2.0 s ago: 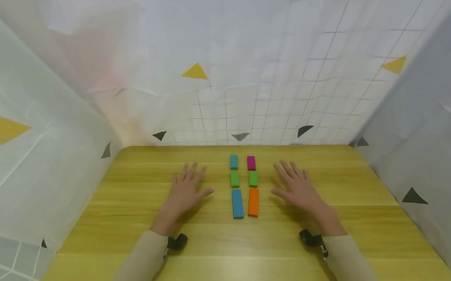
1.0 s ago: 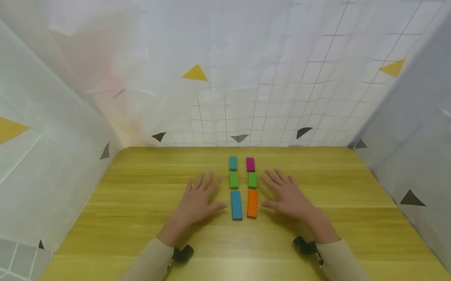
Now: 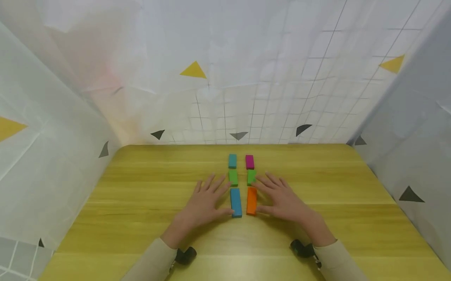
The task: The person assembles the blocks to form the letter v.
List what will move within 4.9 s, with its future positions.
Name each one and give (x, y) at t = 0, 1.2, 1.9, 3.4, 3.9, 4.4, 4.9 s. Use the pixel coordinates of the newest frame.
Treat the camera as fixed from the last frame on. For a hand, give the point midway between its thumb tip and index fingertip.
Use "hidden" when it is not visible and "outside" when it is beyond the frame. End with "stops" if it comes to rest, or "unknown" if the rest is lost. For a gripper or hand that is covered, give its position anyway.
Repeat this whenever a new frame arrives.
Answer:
left hand: (237, 197) (243, 205) (244, 206) (245, 207) (245, 208) (247, 211) (247, 214)
right hand: (259, 196) (256, 204) stops

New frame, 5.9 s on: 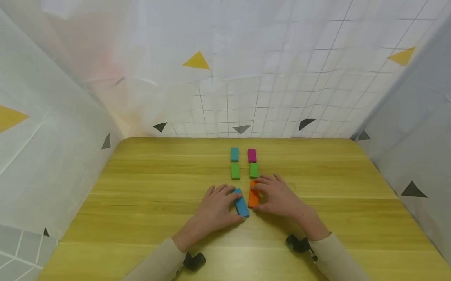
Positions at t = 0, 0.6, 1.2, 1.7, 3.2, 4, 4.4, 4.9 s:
long orange block: (254, 194) (255, 196) (257, 202) stops
right hand: (257, 199) (259, 201) (259, 206) (259, 208) (259, 208) (261, 201) (263, 195) (264, 186)

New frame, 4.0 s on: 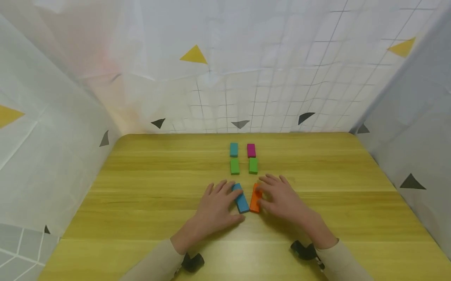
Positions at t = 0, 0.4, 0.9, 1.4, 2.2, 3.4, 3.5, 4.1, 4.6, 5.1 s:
left hand: (249, 204) (252, 209) (258, 212) stops
right hand: (261, 196) (263, 189) (264, 181) (264, 176) (266, 173) (259, 168) stops

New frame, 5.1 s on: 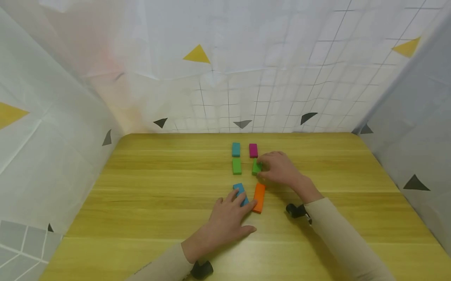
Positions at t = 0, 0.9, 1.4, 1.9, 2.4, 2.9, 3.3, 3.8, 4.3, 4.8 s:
short green block: (256, 167) (261, 172) (262, 174) stops
right hand: (262, 170) (266, 175) (267, 177) (268, 179) (268, 179) (268, 179) (267, 179) (267, 179) (267, 179) (266, 171)

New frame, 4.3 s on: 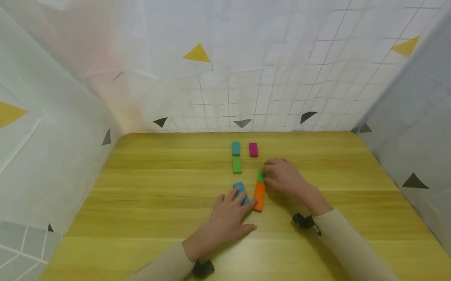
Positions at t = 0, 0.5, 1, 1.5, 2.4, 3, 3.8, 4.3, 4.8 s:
right hand: (268, 178) (267, 170) (262, 163) (263, 157) (261, 152) stops

